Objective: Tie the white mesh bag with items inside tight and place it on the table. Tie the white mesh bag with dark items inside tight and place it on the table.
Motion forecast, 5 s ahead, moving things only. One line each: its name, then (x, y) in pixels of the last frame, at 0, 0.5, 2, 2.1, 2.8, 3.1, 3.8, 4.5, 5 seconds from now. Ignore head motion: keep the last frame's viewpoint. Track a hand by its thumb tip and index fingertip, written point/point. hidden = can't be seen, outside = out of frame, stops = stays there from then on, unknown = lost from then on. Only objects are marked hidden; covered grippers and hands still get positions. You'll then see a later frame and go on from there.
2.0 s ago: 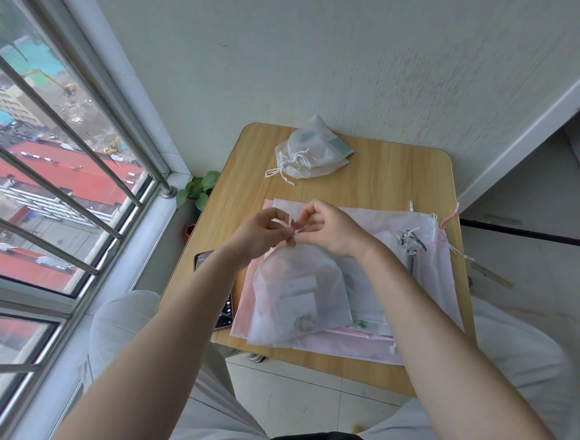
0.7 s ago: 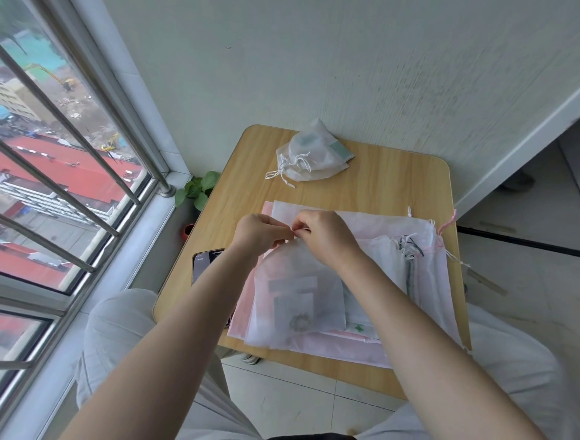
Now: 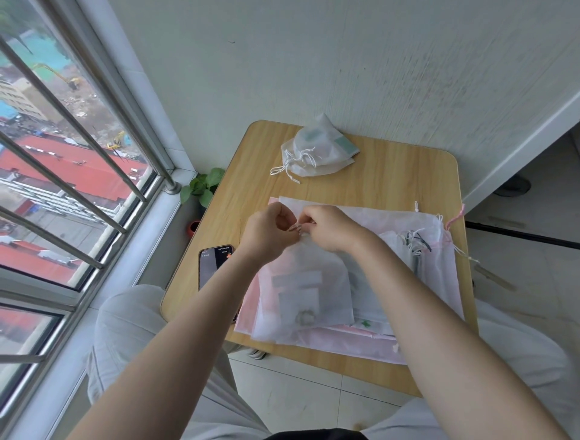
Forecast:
white mesh bag with small white packets: (302, 289) (295, 291) (277, 265) (278, 265) (306, 129) (282, 138) stops
white mesh bag with brown item: (362, 286) (362, 286) (362, 286) (362, 286) (362, 286) (362, 286) (307, 269) (299, 286) (298, 286)
left hand: (297, 231)/(292, 225) (300, 230)/(297, 229) (300, 241)/(299, 222) (309, 242)/(314, 217) (306, 146)/(295, 163) (331, 233)/(325, 225) (300, 237)/(293, 237) (279, 233)/(288, 222) (255, 203)/(259, 206)
right hand: (301, 223)/(299, 226) (308, 229)/(309, 235) (327, 221)/(326, 223) (324, 215)/(323, 218) (351, 151)/(346, 152) (343, 229)/(342, 233) (293, 219)/(285, 209) (315, 225)/(324, 228) (315, 224)/(318, 237)

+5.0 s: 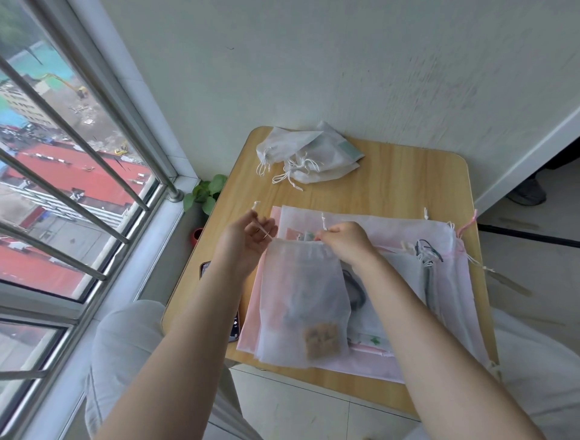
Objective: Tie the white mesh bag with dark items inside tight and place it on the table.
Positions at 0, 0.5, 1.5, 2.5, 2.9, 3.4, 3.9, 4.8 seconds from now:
white mesh bag with brown item: (303, 302) (304, 311) (304, 310) (303, 320) (303, 319) (303, 316) (302, 315) (303, 309)
left hand: (257, 214)/(261, 218) (243, 222)/(243, 228) (282, 238)/(266, 265) (319, 245)/(325, 257) (307, 236)/(314, 255) (305, 240)/(308, 243) (305, 257)/(309, 242) (301, 237)/(299, 237)
right hand: (320, 235)/(323, 248) (357, 218)/(358, 225) (346, 215)/(349, 227) (311, 214)/(307, 224) (306, 224)/(316, 253) (306, 249)/(305, 266) (325, 234)/(313, 235) (315, 240)/(318, 244)

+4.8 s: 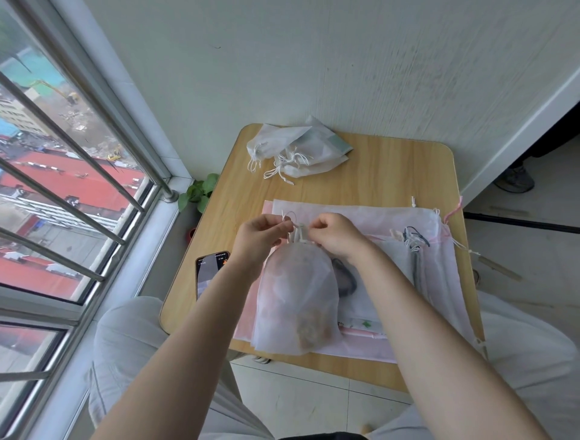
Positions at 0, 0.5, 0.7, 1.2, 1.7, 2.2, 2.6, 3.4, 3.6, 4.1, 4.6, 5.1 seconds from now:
left hand: (291, 228)/(290, 228) (268, 228)/(269, 235) (262, 237)/(265, 240) (262, 230)/(269, 209) (288, 231)/(266, 243) (290, 226)/(299, 230) (294, 233)/(299, 239) (290, 231)/(296, 241) (294, 232)/(296, 246) (295, 234)/(286, 226) (295, 231)/(292, 241) (304, 237)/(296, 242)
right hand: (306, 230)/(309, 234) (343, 213)/(349, 217) (331, 209)/(333, 217) (298, 247)/(307, 247) (304, 236)/(313, 239) (303, 232)/(308, 236) (301, 215)/(304, 223) (294, 232)/(291, 230) (304, 231)/(300, 235) (294, 244)/(303, 237) (299, 236)/(302, 233) (304, 235)/(299, 240)

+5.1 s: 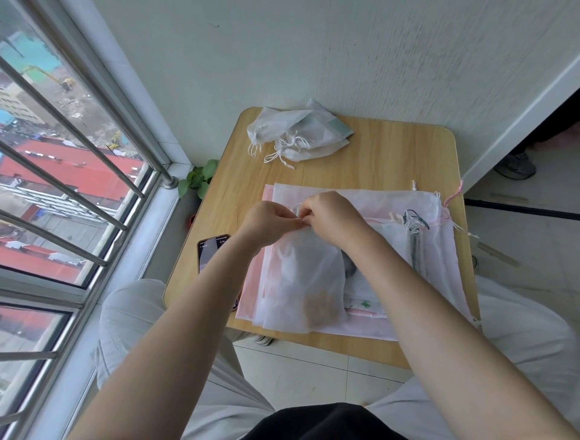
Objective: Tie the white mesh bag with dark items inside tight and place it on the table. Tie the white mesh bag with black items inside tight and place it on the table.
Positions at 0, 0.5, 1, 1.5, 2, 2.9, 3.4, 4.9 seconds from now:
white mesh bag with brown item: (304, 279) (303, 281) (301, 279) (302, 279) (304, 268) (308, 137) (299, 128) (299, 128)
white mesh bag with black cable: (357, 275) (357, 275) (357, 275) (357, 275) (357, 275) (357, 275) (357, 275) (310, 273)
left hand: (305, 220)/(297, 225) (303, 223)/(296, 223) (300, 218)/(297, 221) (297, 214)/(292, 231) (282, 207)/(275, 227) (292, 138)/(286, 149) (321, 189)/(317, 188) (274, 193)/(282, 207)
right hand: (305, 218)/(300, 223) (307, 224)/(302, 230) (305, 224)/(302, 225) (303, 221)/(306, 224) (315, 209)/(321, 212) (334, 115)/(331, 104) (331, 189)/(339, 195) (312, 208)/(317, 215)

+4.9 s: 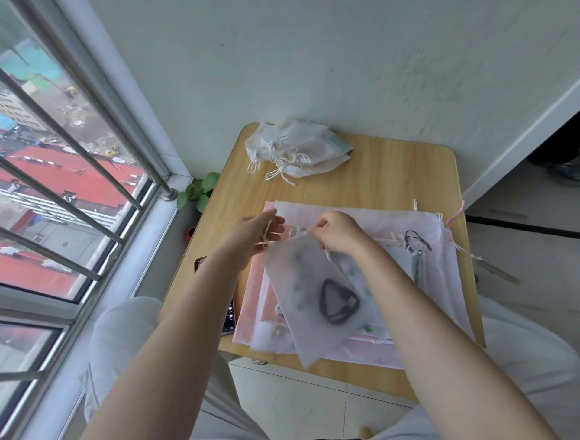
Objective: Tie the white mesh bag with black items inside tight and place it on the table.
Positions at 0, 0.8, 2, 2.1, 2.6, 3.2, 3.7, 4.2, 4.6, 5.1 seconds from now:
white mesh bag with black cable: (310, 293) (309, 291) (298, 300) (296, 298) (304, 289) (306, 293) (305, 299) (311, 302) (310, 296) (314, 297)
left hand: (275, 211)/(283, 225) (251, 213)/(259, 219) (273, 233)/(259, 242) (273, 230)/(259, 240) (281, 213)/(277, 237) (295, 220)/(297, 232) (309, 234)/(308, 245) (314, 234)/(313, 249) (306, 227)/(307, 238) (309, 242)/(313, 231)
right hand: (314, 226)/(318, 233) (348, 193)/(358, 208) (299, 253)/(314, 261) (300, 247)/(317, 256) (305, 241)/(313, 240) (303, 242)/(309, 241) (318, 236)/(327, 246) (312, 208)/(308, 203) (314, 234)/(318, 238) (316, 235)/(318, 232)

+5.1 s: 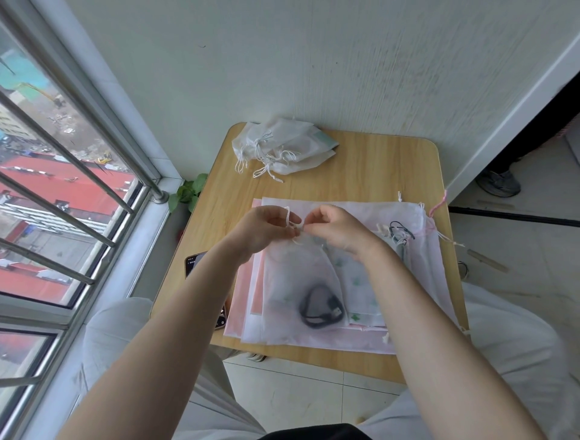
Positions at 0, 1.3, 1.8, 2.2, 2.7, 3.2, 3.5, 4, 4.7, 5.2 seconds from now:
left hand: (295, 236)/(298, 224) (295, 228)/(294, 227) (294, 228)/(295, 234) (275, 229)/(277, 239) (285, 231)/(294, 227) (285, 217)/(279, 231) (291, 226)/(301, 233) (310, 234)/(308, 246) (295, 226)/(300, 239) (295, 229)/(300, 233)
right hand: (302, 229)/(303, 225) (300, 236)/(300, 234) (331, 198)/(340, 213) (316, 214)/(327, 216) (296, 247)/(306, 249) (301, 246)/(308, 244) (303, 249)/(308, 247) (298, 214)/(301, 223) (303, 231)/(304, 229) (314, 232)/(312, 233)

